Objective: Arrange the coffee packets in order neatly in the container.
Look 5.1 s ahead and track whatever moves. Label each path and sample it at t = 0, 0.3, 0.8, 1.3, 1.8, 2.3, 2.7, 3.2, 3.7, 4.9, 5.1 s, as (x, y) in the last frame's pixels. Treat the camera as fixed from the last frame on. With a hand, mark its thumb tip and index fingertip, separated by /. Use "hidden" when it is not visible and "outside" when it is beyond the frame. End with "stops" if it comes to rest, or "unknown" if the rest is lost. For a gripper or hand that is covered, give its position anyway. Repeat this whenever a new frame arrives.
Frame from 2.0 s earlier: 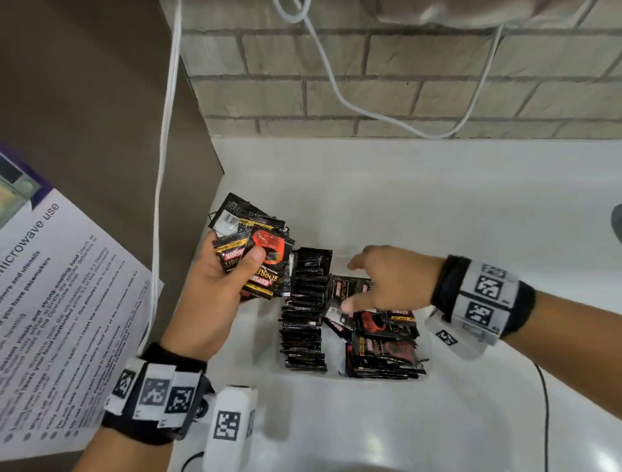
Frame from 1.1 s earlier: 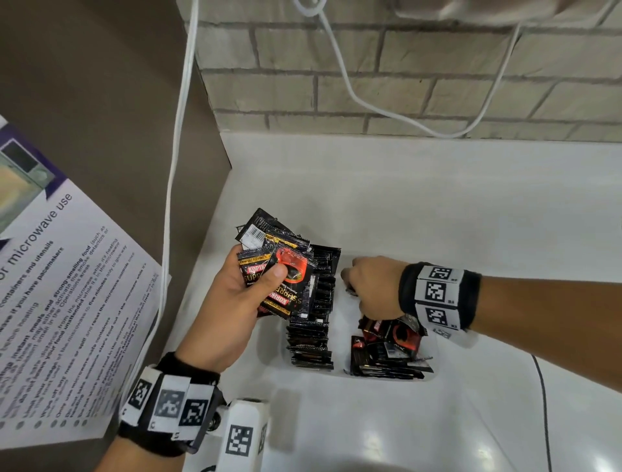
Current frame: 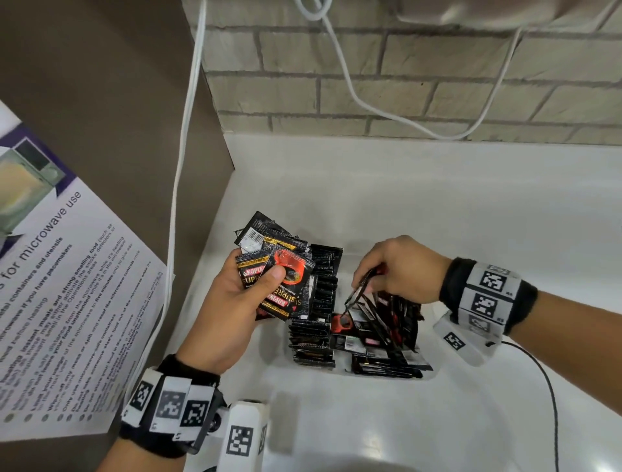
bunch of black coffee packets: (273, 265) (279, 263) (307, 263) (327, 280) (323, 269) (314, 263) (311, 260) (340, 290) (340, 290) (270, 268) (272, 269)
small handful of coffee packets: (381, 311) (384, 280) (371, 222) (328, 236) (344, 215) (339, 240) hidden hidden hidden hidden hidden
loose pile of coffee packets: (384, 357) (384, 357) (384, 357) (384, 357) (384, 357) (384, 357) (384, 357) (384, 357) (384, 357) (384, 357) (387, 340)
black and red coffee packet: hidden hidden hidden hidden hidden hidden (321, 255) (347, 279) (345, 276) (272, 256) (274, 257)
left hand: (278, 273)/(274, 246) (285, 265)/(279, 251) (317, 266)/(311, 243) (351, 261)/(343, 245) (341, 278)/(327, 238) (341, 280)/(318, 238) (333, 267)/(316, 234) (355, 289)/(343, 251) (353, 282)/(356, 258) (280, 259)/(270, 243) (282, 260)/(273, 245)
right hand: (363, 288)/(352, 286) (375, 259)/(365, 251) (373, 205)/(374, 181) (338, 243)/(326, 223) (351, 213)/(339, 203) (352, 252)/(340, 214) (334, 272)/(317, 220) (340, 224)/(318, 216) (340, 219)/(313, 233) (369, 315)/(349, 298) (348, 328)/(344, 300)

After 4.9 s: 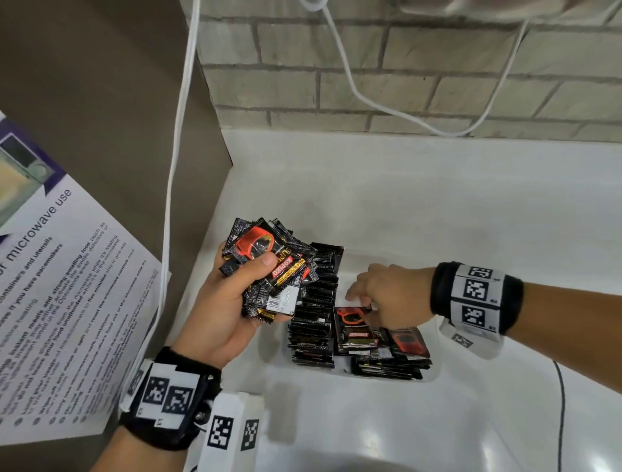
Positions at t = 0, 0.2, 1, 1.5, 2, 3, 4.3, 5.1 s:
loose pile of coffee packets: (383, 346) (384, 346) (384, 351) (388, 352) (385, 350) (384, 351) (393, 354) (389, 334)
right hand: (368, 315)/(348, 297) (346, 328)/(343, 299) (362, 363)/(339, 327) (382, 364)/(360, 347) (395, 359)/(350, 352) (358, 337)/(358, 317) (368, 341)/(355, 328) (356, 302)/(379, 299)

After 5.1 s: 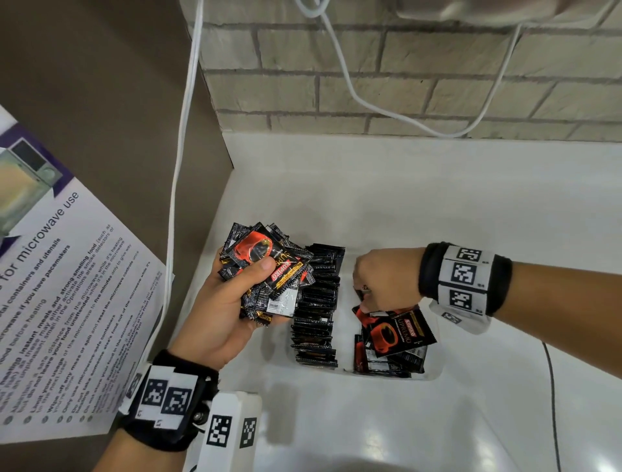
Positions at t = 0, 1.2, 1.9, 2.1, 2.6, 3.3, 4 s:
bunch of black coffee packets: (265, 271) (293, 261) (263, 252) (260, 255) (260, 261) stops
black and red coffee packet: (267, 260) (302, 248) (376, 237) (364, 265) (362, 269) (354, 262) (354, 261)
black and red coffee packet: hidden (371, 292) (371, 292) (371, 292) (371, 292) (371, 292) (365, 305)
black and red coffee packet: hidden hidden (286, 248) (282, 255) (283, 260) stops
left hand: (275, 265)/(267, 246) (311, 260)/(298, 237) (281, 257)/(275, 233) (278, 263)/(276, 238) (284, 268)/(268, 243) (279, 267)/(276, 241) (274, 268)/(274, 242)
right hand: (357, 302)/(380, 298) (315, 265)/(330, 242) (386, 228)/(376, 216) (367, 261)/(369, 249) (365, 256)/(361, 259) (354, 256)/(359, 240) (375, 309)/(377, 302)

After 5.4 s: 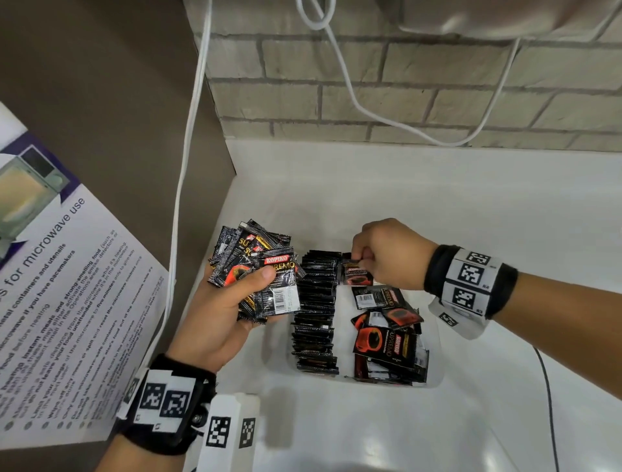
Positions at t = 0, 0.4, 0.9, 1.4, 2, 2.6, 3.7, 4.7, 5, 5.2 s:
bunch of black coffee packets: (255, 269) (259, 268) (288, 265) (297, 267) (276, 260) (272, 265) stops
black and red coffee packet: (277, 269) (280, 269) (314, 268) (351, 229) (375, 257) (353, 273) (354, 273) hidden hidden hidden
black and red coffee packet: (377, 297) (377, 297) (377, 297) (377, 297) (377, 297) (377, 297) (376, 306) (356, 278) stops
black and red coffee packet: hidden hidden hidden (316, 284) (294, 272) (291, 280) stops
left hand: (271, 275)/(272, 251) (274, 275)/(275, 250) (314, 273)/(304, 245) (313, 266)/(303, 246) (289, 259)/(291, 242) (285, 265)/(286, 247) stops
right hand: (362, 261)/(355, 261) (359, 264)/(367, 254) (312, 296)/(320, 243) (366, 227)/(364, 213) (387, 249)/(389, 230) (359, 268)/(363, 263) (384, 303)/(376, 303) (368, 275)/(358, 273) (359, 265)/(358, 260) (360, 264)/(358, 255)

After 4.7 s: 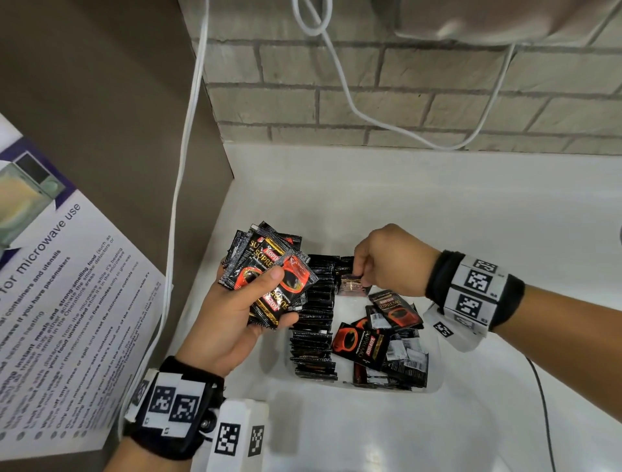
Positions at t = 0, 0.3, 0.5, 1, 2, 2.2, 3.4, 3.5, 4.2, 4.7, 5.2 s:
bunch of black coffee packets: (267, 273) (268, 273) (269, 273) (277, 269) (300, 262) (304, 258) (285, 256) (286, 259) (289, 266) (293, 273) (269, 269)
black and red coffee packet: (285, 287) (285, 286) (287, 286) (298, 290) (381, 246) (354, 245) (354, 283) (353, 284) (351, 284) hidden hidden
black and red coffee packet: hidden hidden hidden hidden hidden (304, 256) (283, 257) (284, 259) (284, 267) (318, 287) (365, 286)
left hand: (279, 274)/(279, 253) (279, 272)/(280, 251) (279, 272)/(281, 254) (303, 275)/(298, 254) (314, 264)/(297, 239) (332, 265)/(307, 238) (305, 272)/(284, 237) (306, 274)/(284, 238) (315, 281)/(291, 248) (308, 265)/(303, 248) (275, 261)/(269, 245)
right hand: (366, 279)/(356, 277) (357, 269)/(356, 264) (358, 268)/(356, 259) (315, 292)/(320, 253) (375, 272)/(364, 267) (354, 268)/(370, 267) (359, 273)/(361, 272) (359, 274)/(359, 274) (346, 257)/(360, 254) (332, 279)/(322, 248) (374, 271)/(373, 262)

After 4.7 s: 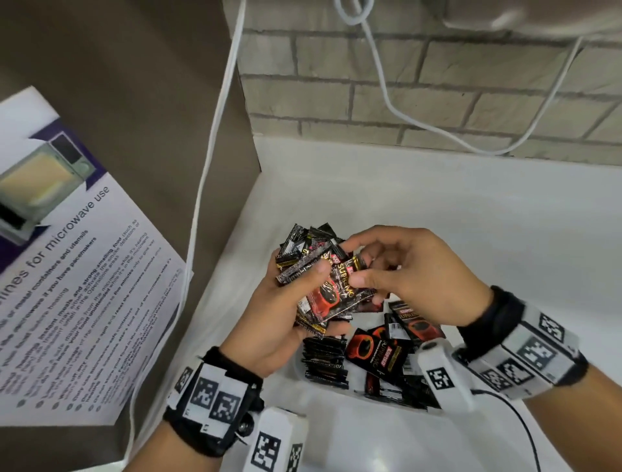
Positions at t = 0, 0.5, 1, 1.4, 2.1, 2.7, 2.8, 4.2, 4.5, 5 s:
bunch of black coffee packets: (311, 272) (287, 266) (292, 275) (296, 276) (317, 285) (316, 287) (314, 286) (290, 283) stops
black and red coffee packet: (335, 290) (386, 294) (370, 300) (368, 302) hidden hidden hidden hidden hidden hidden
black and red coffee packet: hidden (296, 270) (301, 279) (304, 280) (344, 288) (360, 287) (363, 284) (369, 300) (367, 308) (365, 308)
left hand: (327, 266)/(323, 248) (293, 259)/(288, 242) (301, 269)/(294, 249) (306, 271)/(298, 250) (349, 291)/(331, 261) (334, 307)/(333, 267) (326, 303)/(331, 266) (311, 302)/(292, 259) stops
right hand: (351, 283)/(343, 250) (396, 279)/(396, 269) (372, 286)/(374, 280) (373, 286)/(381, 279) (361, 298)/(361, 269) (388, 276)/(376, 273) (393, 272)/(378, 271) (371, 285)/(377, 282) (372, 289)/(378, 286) (359, 333)/(389, 331)

